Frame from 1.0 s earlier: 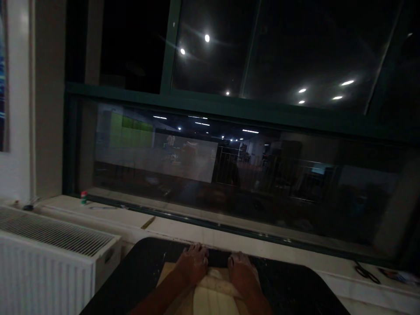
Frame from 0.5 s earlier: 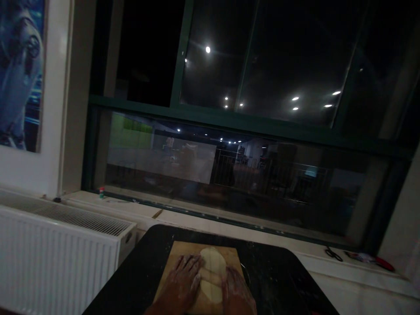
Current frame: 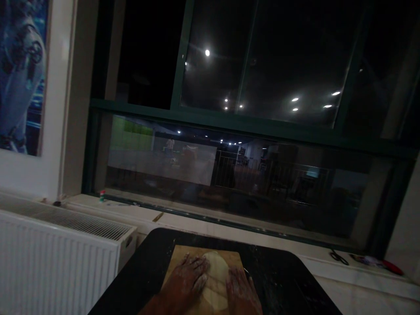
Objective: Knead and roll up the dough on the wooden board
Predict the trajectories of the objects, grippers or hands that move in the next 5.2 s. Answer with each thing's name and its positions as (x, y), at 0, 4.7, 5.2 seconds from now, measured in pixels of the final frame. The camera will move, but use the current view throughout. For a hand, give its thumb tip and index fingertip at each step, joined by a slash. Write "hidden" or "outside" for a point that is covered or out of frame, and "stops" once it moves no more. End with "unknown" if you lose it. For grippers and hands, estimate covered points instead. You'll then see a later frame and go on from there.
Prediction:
wooden rolling pin: (217, 286) (217, 268) (218, 251)
left hand: (204, 280)/(212, 265) (205, 264)/(209, 254) (208, 235)/(208, 235)

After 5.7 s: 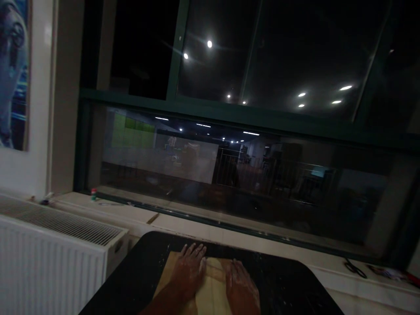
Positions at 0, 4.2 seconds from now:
wooden rolling pin: (216, 274) (223, 314)
left hand: (202, 261)/(208, 252) (198, 297)/(206, 279)

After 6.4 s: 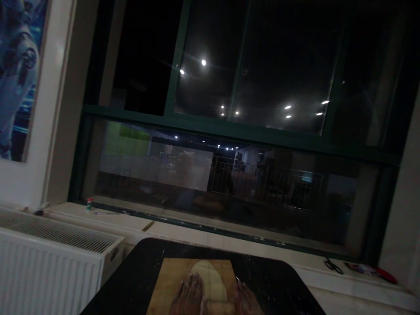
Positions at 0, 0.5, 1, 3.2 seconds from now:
wooden rolling pin: (219, 308) (215, 298) (211, 288) (219, 287)

